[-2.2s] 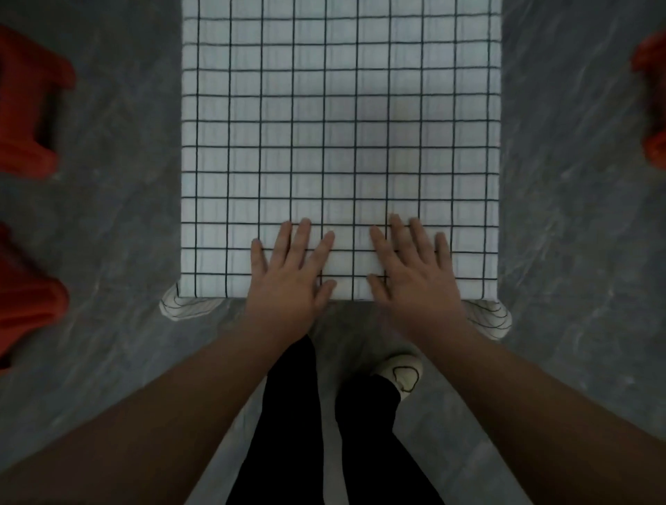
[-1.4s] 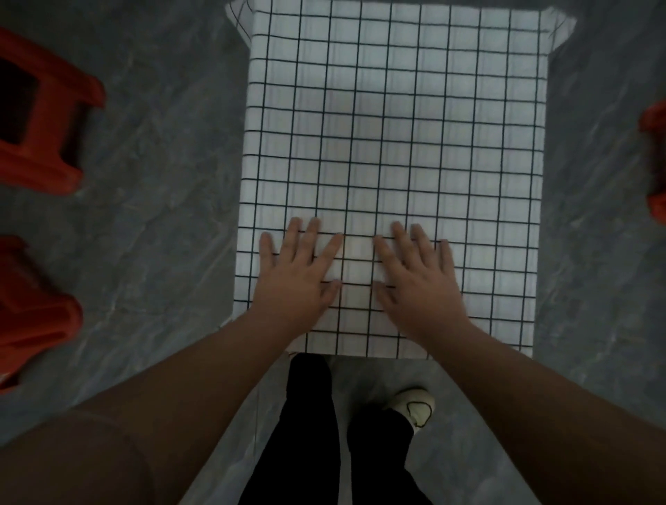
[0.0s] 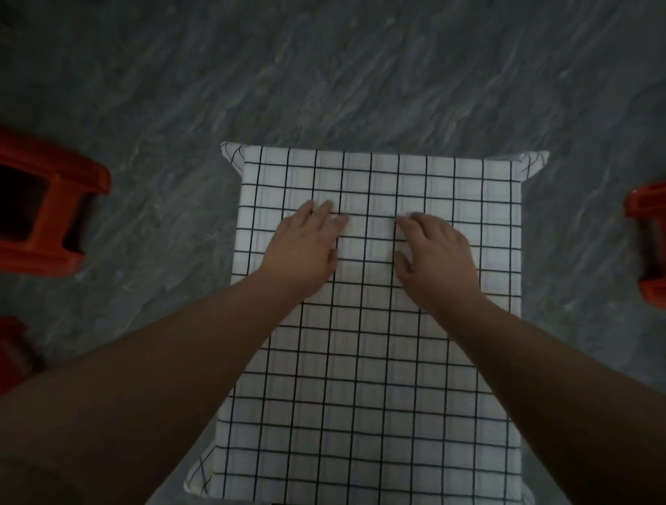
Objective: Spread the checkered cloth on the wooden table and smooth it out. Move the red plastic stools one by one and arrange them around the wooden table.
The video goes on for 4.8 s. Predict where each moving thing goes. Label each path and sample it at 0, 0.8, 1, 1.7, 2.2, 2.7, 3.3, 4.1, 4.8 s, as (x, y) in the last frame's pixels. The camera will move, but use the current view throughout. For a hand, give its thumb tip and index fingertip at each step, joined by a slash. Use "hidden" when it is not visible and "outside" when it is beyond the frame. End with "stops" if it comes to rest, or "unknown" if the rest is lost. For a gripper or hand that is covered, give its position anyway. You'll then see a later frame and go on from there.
left hand: (334, 247)/(343, 211) (316, 191)/(319, 153) (313, 193)/(315, 154) (233, 355)/(233, 269) unknown
right hand: (398, 251)/(403, 216) (435, 195)/(441, 162) (435, 201)/(443, 167) (421, 391)/(446, 304) unknown

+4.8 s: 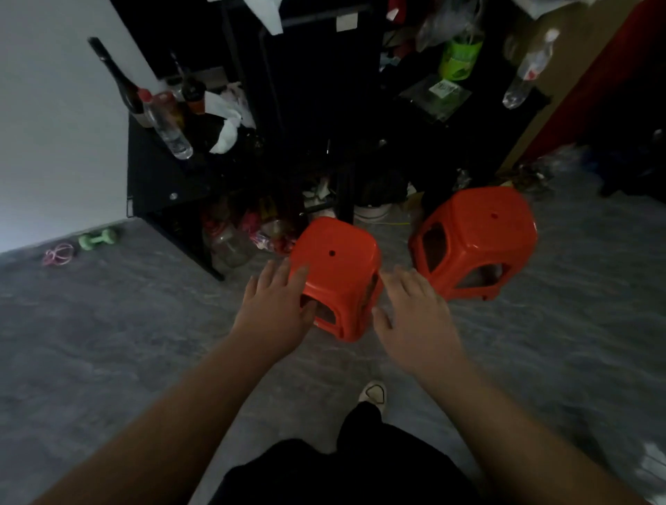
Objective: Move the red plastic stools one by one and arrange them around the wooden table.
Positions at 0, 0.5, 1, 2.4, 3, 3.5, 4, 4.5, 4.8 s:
plain red plastic stool: (333, 266) (333, 266) (344, 286) (364, 357) (360, 499) outside outside outside outside
left hand: (313, 299)/(303, 260) (322, 243)/(319, 222) (314, 247)/(313, 229) (344, 318)/(360, 283) outside/(393, 488) outside outside outside outside
right hand: (375, 309)/(385, 270) (361, 251)/(373, 230) (349, 269)/(366, 255) (359, 351)/(398, 368) outside outside outside outside outside

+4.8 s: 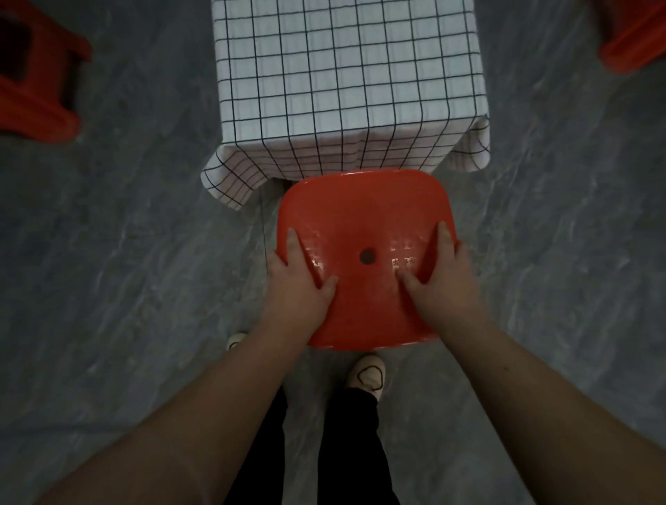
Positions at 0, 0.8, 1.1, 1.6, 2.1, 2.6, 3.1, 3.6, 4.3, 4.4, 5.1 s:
plain red plastic stool: (367, 257) (349, 240) stops
plain red plastic stool: (36, 73) (36, 73) (36, 73) (36, 73) (36, 73) (36, 73) (36, 73) (36, 73) (36, 73) (36, 73) outside
left hand: (335, 273)/(289, 225) (265, 274)/(242, 210) unknown
right hand: (399, 268)/(445, 219) (433, 281)/(450, 232) unknown

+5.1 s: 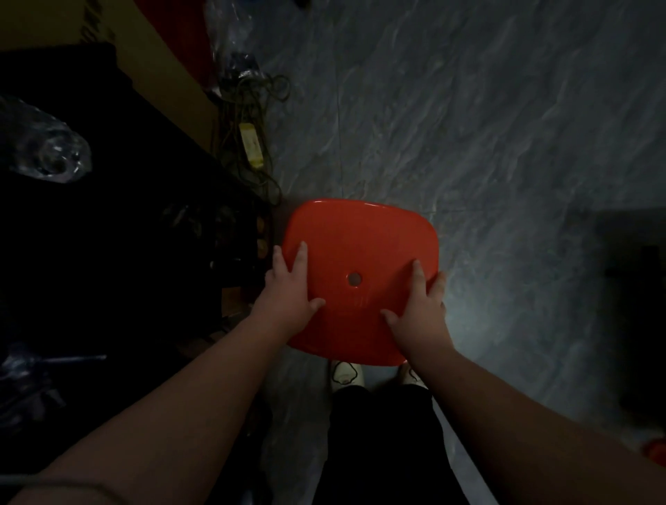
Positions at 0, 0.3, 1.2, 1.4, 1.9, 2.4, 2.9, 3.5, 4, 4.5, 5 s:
plain red plastic stool: (355, 280) (374, 283) outside outside outside outside outside (640, 387) (525, 337) stops
left hand: (323, 300)/(301, 239) (341, 313)/(312, 241) unknown
right hand: (383, 311)/(418, 259) (418, 323)/(459, 258) unknown

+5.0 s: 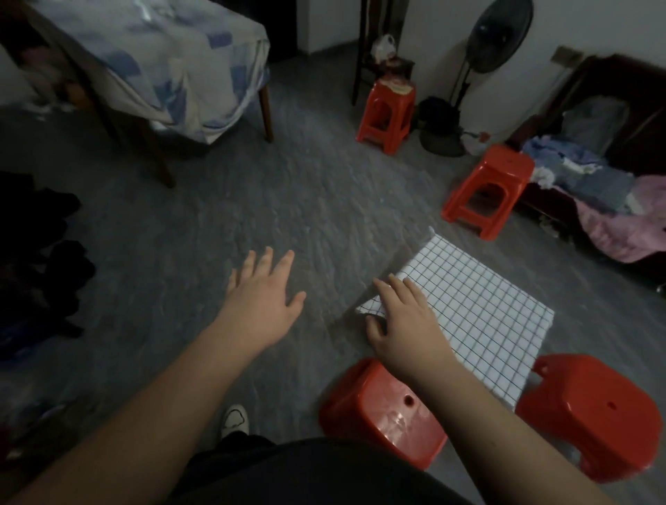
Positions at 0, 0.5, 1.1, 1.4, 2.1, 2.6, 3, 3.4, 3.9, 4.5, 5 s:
left hand: (304, 289)/(287, 244) (202, 196)/(193, 161) (244, 138)/(240, 114) (296, 104)/(293, 86) (332, 54)/(329, 43) (366, 34)/(366, 26) (394, 19)/(392, 13) (395, 19)/(394, 14) (394, 34)/(394, 33) (388, 84)/(386, 76) (389, 75)/(387, 68)
right hand: (369, 316)/(377, 276) (253, 213)/(270, 186) (282, 143)/(297, 124) (326, 108)/(338, 95) (353, 55)/(360, 46) (382, 40)/(390, 35) (409, 23)/(415, 18) (409, 21)/(414, 19) (402, 39)/(408, 40) (398, 89)/(407, 85) (399, 80)/(410, 80)

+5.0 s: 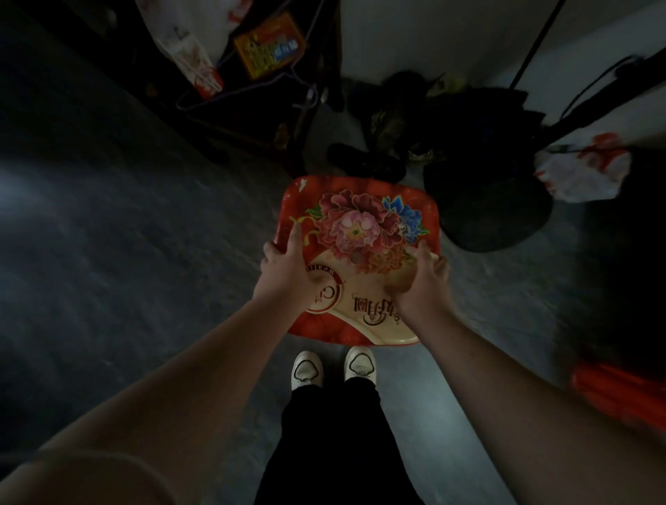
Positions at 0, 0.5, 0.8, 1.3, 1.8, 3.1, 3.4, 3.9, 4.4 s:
red stool with floral seat: (357, 258) (368, 294) (344, 360) outside outside hidden outside outside outside
left hand: (327, 274)/(293, 218) (252, 417)/(172, 219) outside unknown
right hand: (383, 283)/(418, 238) (453, 470)/(598, 335) outside unknown

